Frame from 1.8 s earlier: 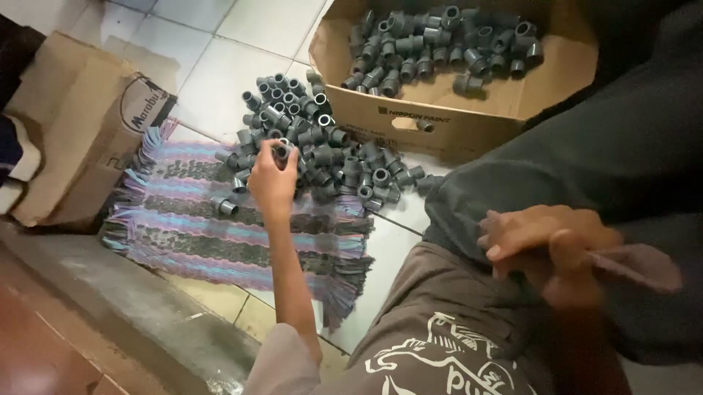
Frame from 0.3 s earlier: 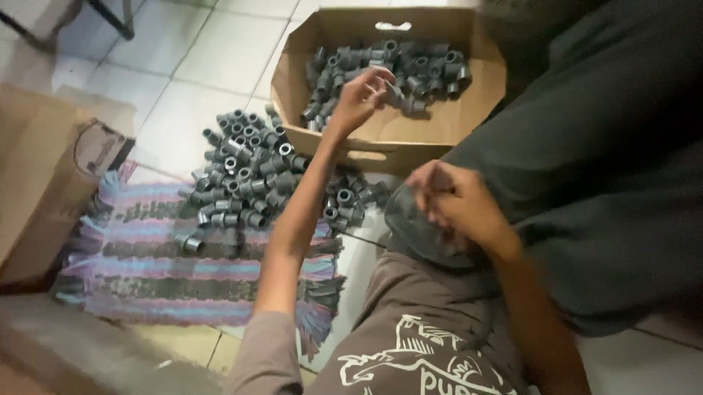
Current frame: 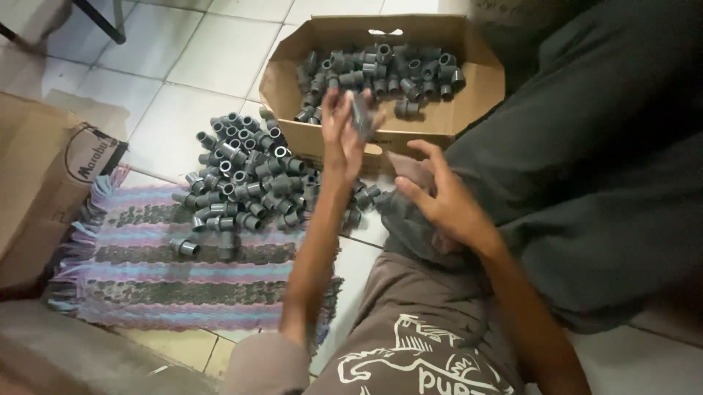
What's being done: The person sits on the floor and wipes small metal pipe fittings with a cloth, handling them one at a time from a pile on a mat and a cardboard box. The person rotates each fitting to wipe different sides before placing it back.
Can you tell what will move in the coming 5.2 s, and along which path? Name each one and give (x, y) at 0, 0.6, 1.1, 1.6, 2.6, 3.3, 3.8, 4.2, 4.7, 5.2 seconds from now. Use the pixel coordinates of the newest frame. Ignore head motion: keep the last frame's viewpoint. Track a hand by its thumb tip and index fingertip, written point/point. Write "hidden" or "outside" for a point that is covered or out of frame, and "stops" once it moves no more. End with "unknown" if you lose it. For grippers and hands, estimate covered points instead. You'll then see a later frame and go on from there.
pinkish-brown wiping cloth: (415, 176) (436, 193) (437, 198) (441, 211) (440, 235) (428, 246) (430, 225) (356, 208) (338, 194) (316, 191)
gray threaded pipe fitting: (360, 114) (380, 183) (369, 175) (376, 172) (409, 205) (372, 217) (390, 224) (404, 211) (405, 206) (399, 206)
left hand: (354, 99)/(340, 87) (404, 193)/(387, 148) (359, 176)/(367, 156) (367, 174)/(359, 159) (382, 203)/(395, 206) (348, 211)/(344, 237) (364, 226)/(362, 236) (317, 195)/(322, 204) (273, 180)/(274, 182) (235, 170)/(239, 170)
right hand: (398, 185)/(410, 146) (414, 162)/(406, 149) (404, 173)/(400, 163) (411, 173)/(398, 172) (414, 198)/(417, 198) (418, 218)/(380, 201) (409, 224)/(400, 220) (424, 216)/(415, 215) (417, 212)/(414, 207) (418, 213)/(411, 209)

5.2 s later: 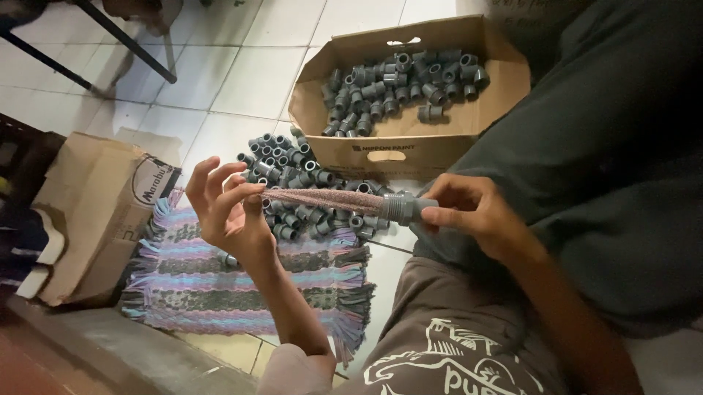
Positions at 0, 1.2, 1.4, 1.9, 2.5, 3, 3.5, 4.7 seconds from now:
pinkish-brown wiping cloth: (330, 200) (256, 209) (298, 219) (288, 231) (339, 197) (343, 161) (362, 183) (388, 164)
gray threaded pipe fitting: (409, 210) (382, 179) (355, 161) (343, 161) (339, 152) (344, 122) (352, 105) (346, 137)
left hand: (257, 186)/(262, 186) (213, 187)/(216, 188) (199, 220)/(196, 230) (271, 208)/(266, 204) (305, 125)/(305, 126) (331, 165)/(332, 174) (360, 206)/(359, 202) (368, 136)/(345, 109)
right hand: (426, 215)/(422, 212) (373, 189)/(379, 175) (351, 168)/(353, 163) (341, 166)/(337, 152) (349, 157)/(328, 132) (355, 122)/(343, 103) (372, 112)/(362, 84) (365, 116)/(366, 103)

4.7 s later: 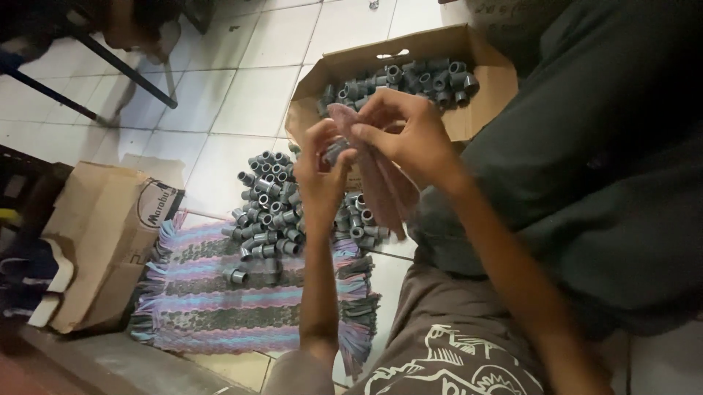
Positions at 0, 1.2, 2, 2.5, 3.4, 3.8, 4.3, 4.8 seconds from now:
pinkish-brown wiping cloth: (379, 176) (373, 168) (372, 148) (368, 136) (352, 108) (352, 97) (356, 208) (388, 129)
gray threaded pipe fitting: (337, 151) (336, 139) (334, 132) (328, 130) (329, 103) (329, 94) (296, 171) hidden
left hand: (358, 150)/(334, 125) (339, 152)/(332, 123) (346, 144)/(344, 143) (339, 142)/(334, 135) (350, 120)/(337, 120) (342, 109)/(322, 100) (290, 175)/(267, 163) (300, 196)/(290, 182)
right hand: (353, 131)/(353, 118) (365, 124)/(351, 117) (368, 125)/(353, 124) (378, 133)/(359, 126) (390, 139)/(385, 135) (386, 159)/(378, 163) (376, 144)/(364, 140) (414, 80)/(402, 67)

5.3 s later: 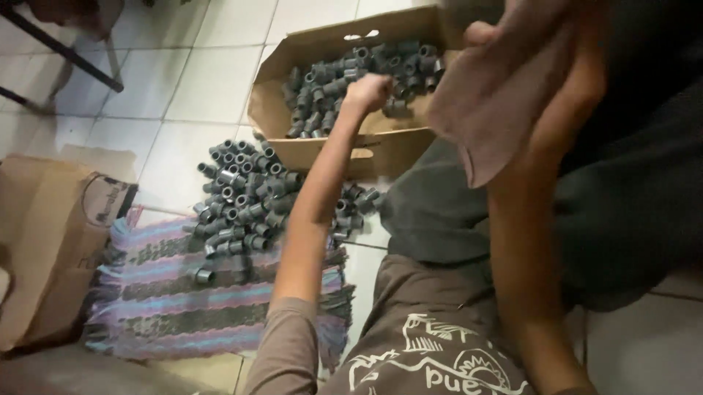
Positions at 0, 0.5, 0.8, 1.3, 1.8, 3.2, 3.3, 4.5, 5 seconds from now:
pinkish-brown wiping cloth: (500, 93) (560, 64) (562, 82) (521, 69) (489, 81) (478, 98) (476, 99) (465, 129) (471, 142)
gray threaded pipe fitting: (397, 109) (395, 123) (398, 127) (404, 49) (333, 35) (366, 51) (366, 51) (436, 51) (468, 28)
left hand: (384, 92)/(388, 94) (396, 127)/(391, 96) (389, 137)/(391, 122) (412, 61)/(397, 47) (355, 66)/(325, 7) (369, 74)/outside (368, 72)/outside (426, 68)/outside (443, 57)/(434, 11)
right hand: (576, 6)/outside outside outside (499, 49)/outside (473, 46)/(468, 14) (437, 50)/(449, 45) (437, 53)/(445, 47) (441, 52)/(460, 42) (500, 31)/(462, 26)

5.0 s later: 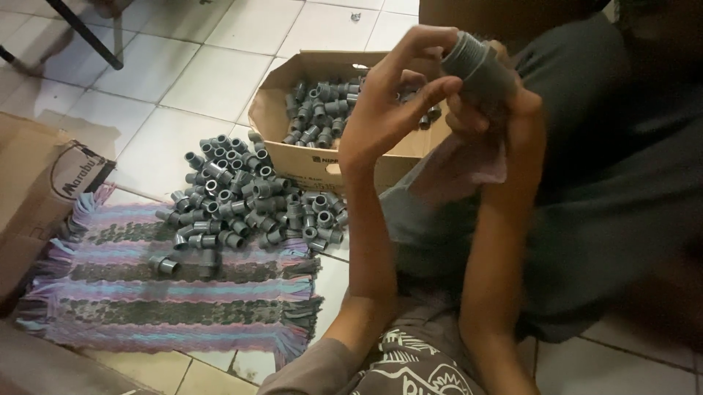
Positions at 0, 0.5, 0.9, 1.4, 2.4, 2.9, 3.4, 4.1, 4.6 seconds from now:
pinkish-brown wiping cloth: (464, 162) (469, 166) (462, 161) (465, 123) (470, 124) (460, 113) (450, 123) (390, 68) (384, 51)
gray threaded pipe fitting: (479, 66) (473, 77) (463, 77) (421, 45) (437, 51) (446, 46) (428, 77) (430, 81) (422, 64)
left hand: (455, 86)/(453, 49) (450, 90)/(439, 88) (439, 79)/(439, 68) (396, 57)/(392, 46) (433, 72)/(419, 56) (438, 67)/(424, 51) (392, 83)/(396, 83) (368, 72)/(381, 48) (399, 34)/outside
right hand: (500, 76)/(470, 67) (498, 78)/(467, 64) (471, 80)/(464, 67) (445, 96)/(474, 55) (468, 65)/(470, 55) (461, 56)/(458, 34) (448, 70)/(432, 68) (440, 101)/(442, 76) (432, 88)/(436, 69)

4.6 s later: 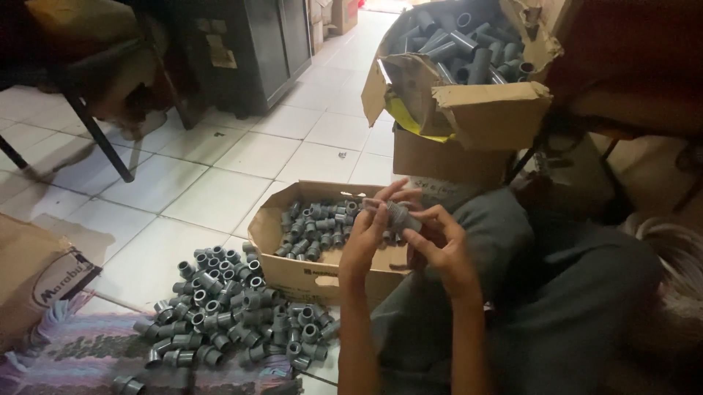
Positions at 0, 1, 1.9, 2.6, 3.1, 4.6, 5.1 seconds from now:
pinkish-brown wiping cloth: (376, 208) (360, 217) (346, 211) (340, 203) (339, 205) (381, 234) (394, 245)
gray threaded pipe fitting: (401, 218) (394, 230) (396, 223) (390, 215) (395, 220) (402, 202) (407, 199)
left hand: (387, 205)/(407, 178) (332, 201)/(367, 192) (318, 204)/(322, 175) (360, 195)/(388, 185) (349, 195)/(372, 179) (387, 211)/(387, 187) (404, 224)/(396, 204)
right hand: (408, 232)/(410, 219) (402, 238)/(401, 228) (405, 232)/(405, 218) (395, 227)/(399, 215) (401, 231)/(405, 218) (413, 214)/(414, 198) (416, 212)/(421, 194)

